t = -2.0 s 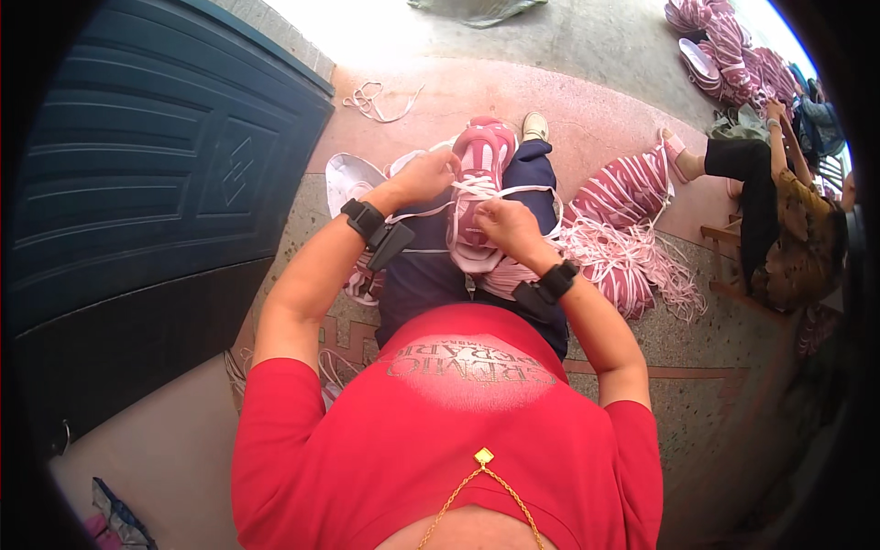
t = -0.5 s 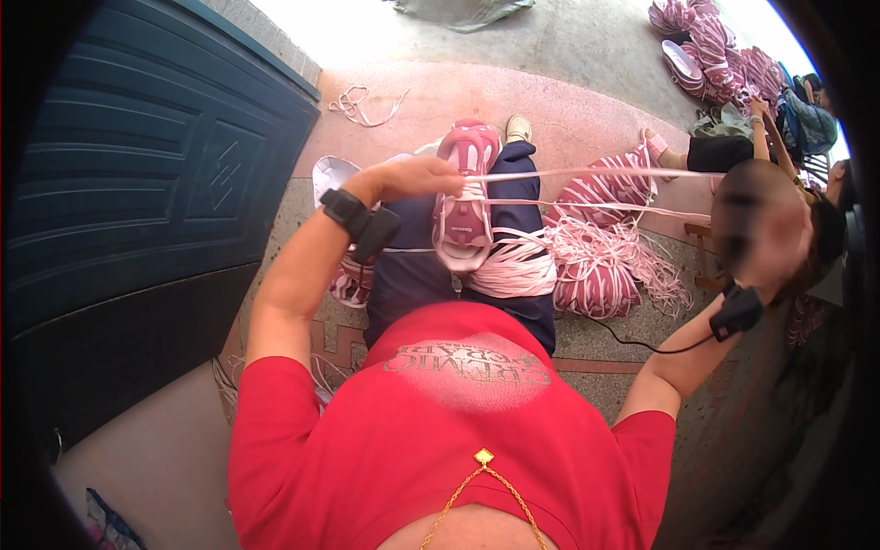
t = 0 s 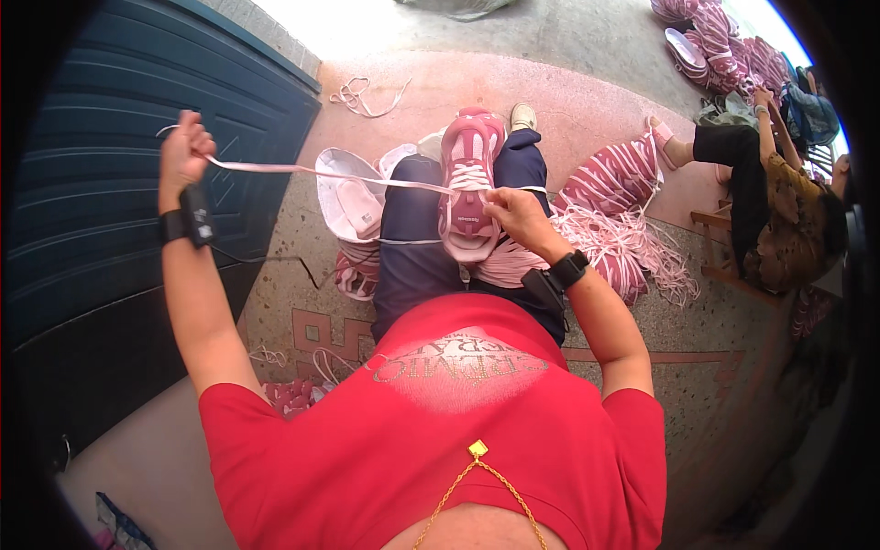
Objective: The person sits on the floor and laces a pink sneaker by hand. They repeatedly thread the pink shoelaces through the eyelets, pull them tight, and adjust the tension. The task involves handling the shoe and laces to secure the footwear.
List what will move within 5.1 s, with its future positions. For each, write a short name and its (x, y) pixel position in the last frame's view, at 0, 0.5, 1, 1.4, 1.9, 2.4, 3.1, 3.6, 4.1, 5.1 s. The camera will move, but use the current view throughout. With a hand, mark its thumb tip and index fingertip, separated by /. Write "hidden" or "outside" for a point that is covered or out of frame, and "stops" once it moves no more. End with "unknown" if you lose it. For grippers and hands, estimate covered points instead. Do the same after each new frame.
pale pink shoelace: (413, 183) (468, 181) (468, 176) (469, 175) (468, 179) (474, 183) (470, 177) (471, 181) (471, 187) (464, 181)
left hand: (191, 108)/(195, 120) (457, 185)/(451, 191) (466, 205)/(459, 192) (464, 205)/(455, 196) (446, 173)/(449, 191) (451, 194)/(445, 196) (465, 197)/(457, 199) (467, 191)/(454, 196) (358, 139)/(367, 142) (452, 188)/(449, 192)
right hand: (487, 208)/(486, 199) (474, 203)/(476, 194) (478, 197)/(475, 185) (479, 196)/(472, 182) (496, 163)/(486, 174) (516, 158)/(510, 161) (467, 156)/(460, 146) (481, 209)/(484, 203) (619, 200)/(613, 195) (485, 190)/(481, 179)

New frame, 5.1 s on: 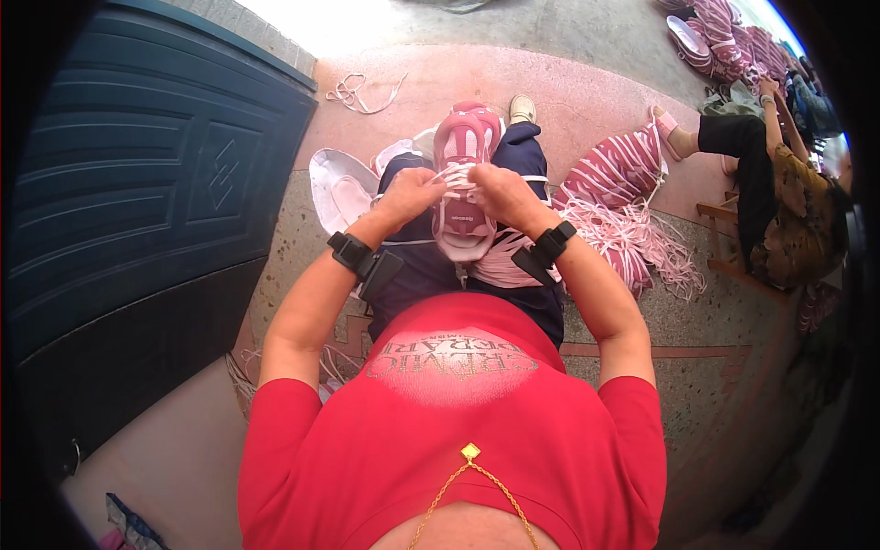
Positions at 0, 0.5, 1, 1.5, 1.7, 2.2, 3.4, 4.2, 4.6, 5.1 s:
pale pink shoelace: (458, 179) (476, 177) (467, 175) (426, 188) (449, 188) (466, 180) (443, 187) (441, 187) (456, 181) (453, 180)
left hand: (446, 186)/(444, 190) (471, 182)/(466, 176) (454, 172)/(446, 166) (156, 128)/(172, 124) (272, 144)/(280, 148) (454, 198)/(451, 187) (407, 182)/(397, 195) (392, 160)/(381, 168) (444, 179)/(433, 181) (445, 186)/(431, 195)
right hand: (480, 188)/(476, 176) (488, 180)/(490, 169) (475, 178)/(466, 169) (480, 190)/(485, 176) (493, 197)/(497, 193) (476, 205)/(485, 199) (470, 196)/(459, 184) (471, 191)/(458, 178) (478, 195)/(469, 181) (468, 182)/(475, 174)

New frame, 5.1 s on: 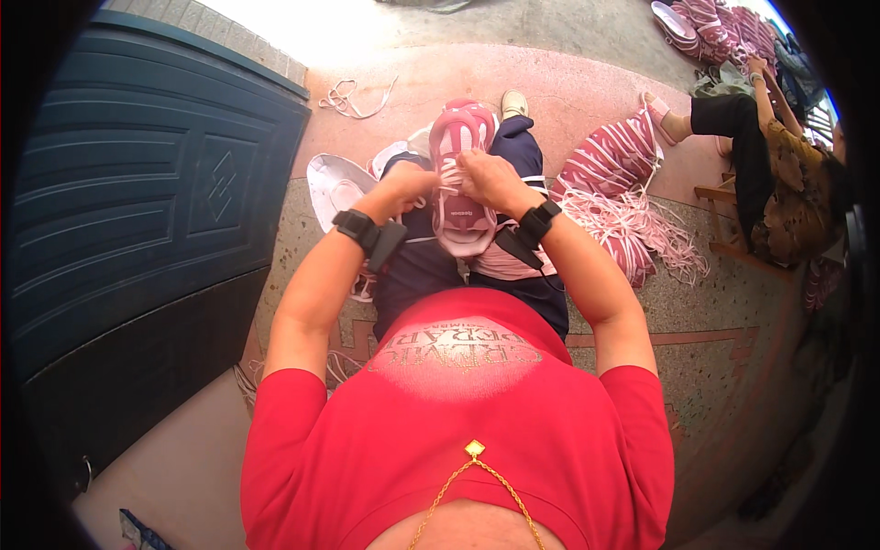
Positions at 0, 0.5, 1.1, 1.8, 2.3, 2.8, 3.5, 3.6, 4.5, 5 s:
pale pink shoelace: (450, 176) (440, 182) (459, 175) (461, 177) (477, 185) (467, 180) (492, 185) (469, 181) (459, 177) (476, 169)
left hand: (441, 183)/(428, 193) (183, 110)/(193, 104) (424, 199)/(422, 198) (443, 206)/(434, 197) (482, 161)/(480, 146) (486, 155)/(489, 151) (454, 188)/(451, 179) (446, 188)/(439, 181) (398, 185)/(394, 177) (483, 180)/(493, 178)
right hand: (464, 177)/(471, 169) (492, 204)/(491, 206) (487, 191)/(487, 190) (485, 200)/(491, 192) (491, 196)/(499, 196) (483, 200)/(479, 191) (804, 153)/(802, 176) (589, 125)/(581, 129) (456, 197)/(461, 196) (722, 8)/(726, 38)

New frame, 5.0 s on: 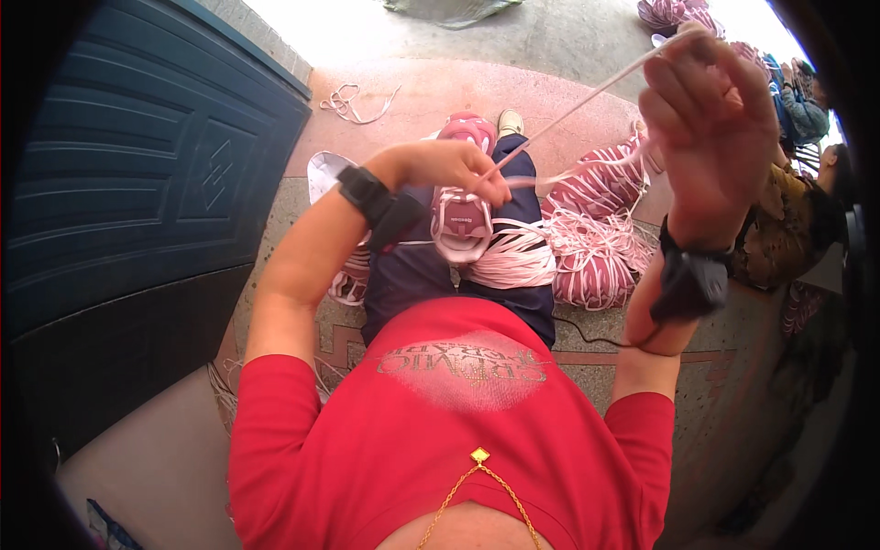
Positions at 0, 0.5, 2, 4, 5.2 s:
pale pink shoelace: (492, 173) (463, 188) (462, 184) (457, 180) (460, 188)
left hand: (488, 187)/(496, 188) (315, 128)/(320, 135) (439, 202)/(436, 202) (418, 194)/(418, 193) (425, 212)/(423, 214)
right hand: (725, 51)/(725, 76) (524, 200)/(517, 202) (491, 205)/(492, 200) (507, 161)/(520, 182) (497, 212)/(499, 212)

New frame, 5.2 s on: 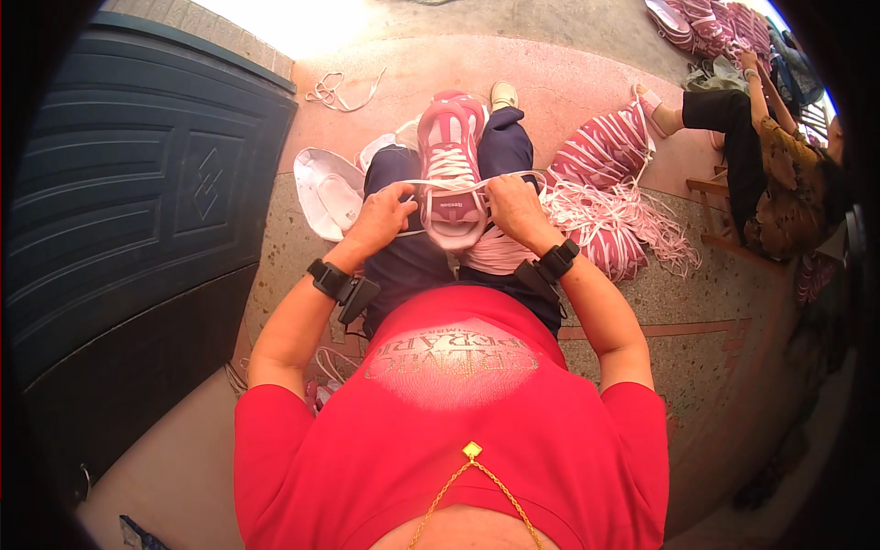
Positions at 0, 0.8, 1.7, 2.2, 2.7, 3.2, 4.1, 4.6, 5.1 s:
pink sneaker upper: (452, 172) (449, 173) (448, 160) (450, 161) (439, 152) (439, 152) (439, 152) hidden hidden
pale pink shoelace: (450, 172) (447, 169) (447, 149) (449, 151) (447, 146) (448, 155) (448, 155) hidden hidden
pink sneaker upper: (329, 191) (329, 191) (329, 191) (329, 191) (329, 191) (331, 197) (351, 131) (419, 154) (458, 180)
left hand: (414, 201)/(414, 203) (427, 199)/(422, 198) (427, 184)/(431, 176) (434, 186)/(429, 180) (444, 104)/(444, 111) (307, 187)/(294, 189) (326, 127)/(318, 131) (388, 167)/(391, 157) (435, 203)/(416, 171)
right hand: (492, 194)/(493, 194) (481, 197)/(482, 194) (476, 176)/(472, 170) (470, 143)/(472, 137) (445, 106)/(445, 106) (503, 206)/(508, 198) (369, 205)/(379, 188) (448, 171)/(436, 176) (595, 200)/(598, 186)

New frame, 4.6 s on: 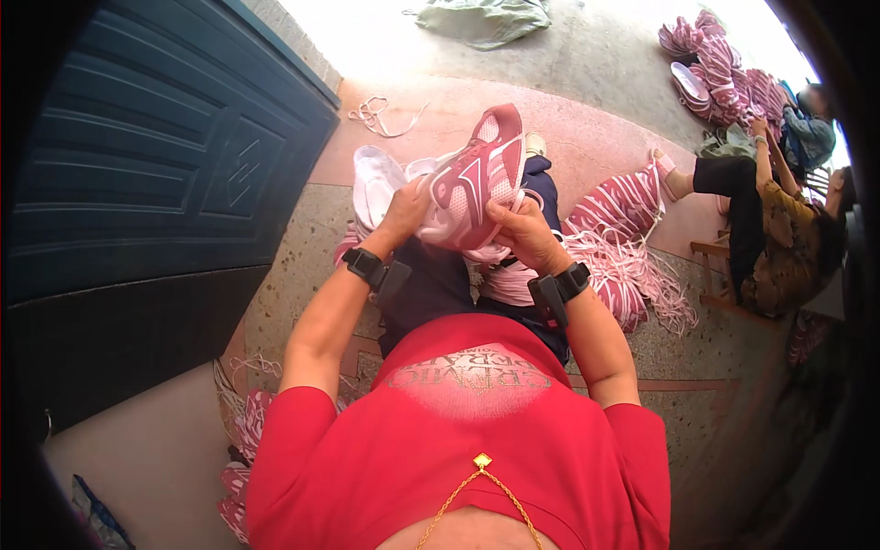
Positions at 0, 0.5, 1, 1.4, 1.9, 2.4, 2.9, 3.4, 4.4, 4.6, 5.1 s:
pink sneaker upper: (474, 181) (500, 214) (490, 205) (486, 209) (497, 202) (497, 202) (497, 202) (490, 207) stops
pale pink shoelace: hidden (586, 251) (513, 214) (512, 233) (525, 206) (508, 219) (516, 222) (495, 238) (498, 233) (520, 205) (508, 193)
left hand: (435, 191)/(438, 183) (472, 232)/(459, 200) (469, 223)/(455, 200) (469, 239)/(459, 211) (498, 184)/(507, 191) (505, 229)/(503, 228) (484, 194)/(485, 187) (477, 195)/(487, 178) (468, 190)/(475, 179) (319, 146)/(324, 142) (483, 192)/(473, 183)
right hand: (498, 201)/(486, 204) (616, 244)/(618, 233) (505, 233)/(517, 226) (500, 244)/(508, 238) (484, 232)/(485, 236) (517, 178)/(501, 174) (542, 172)/(534, 168) (501, 200)/(504, 202) (493, 196)/(495, 176) (543, 211)/(538, 200) (527, 191)/(521, 183)

